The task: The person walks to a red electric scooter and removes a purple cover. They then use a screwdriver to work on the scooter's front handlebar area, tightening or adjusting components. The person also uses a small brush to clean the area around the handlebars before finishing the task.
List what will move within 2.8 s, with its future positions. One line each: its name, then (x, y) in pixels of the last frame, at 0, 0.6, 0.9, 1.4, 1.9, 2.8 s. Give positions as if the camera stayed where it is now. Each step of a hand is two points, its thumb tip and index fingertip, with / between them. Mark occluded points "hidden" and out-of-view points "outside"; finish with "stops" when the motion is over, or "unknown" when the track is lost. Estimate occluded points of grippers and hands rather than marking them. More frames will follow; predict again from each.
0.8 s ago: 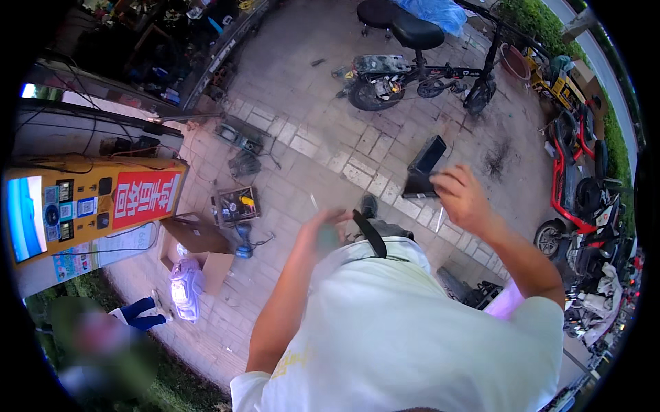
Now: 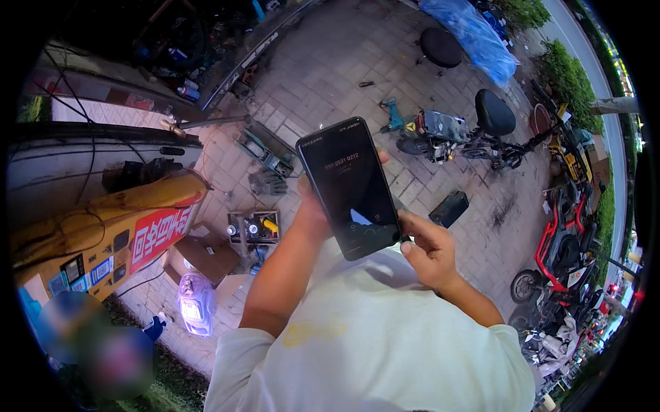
black smartphone: (349, 188) (341, 27) outside outside outside outside
small green tape measure: (467, 208) (401, 58) hidden hidden hidden outside
white cigarette: (369, 164) outside outside outside outside hidden
left hand: (299, 170)/(360, 138) (305, 12)/(345, 6) outside outside outside outside
right hand: (401, 245)/(398, 214) (383, 57)/(382, 46) (390, 5)/(382, 4) outside outside outside

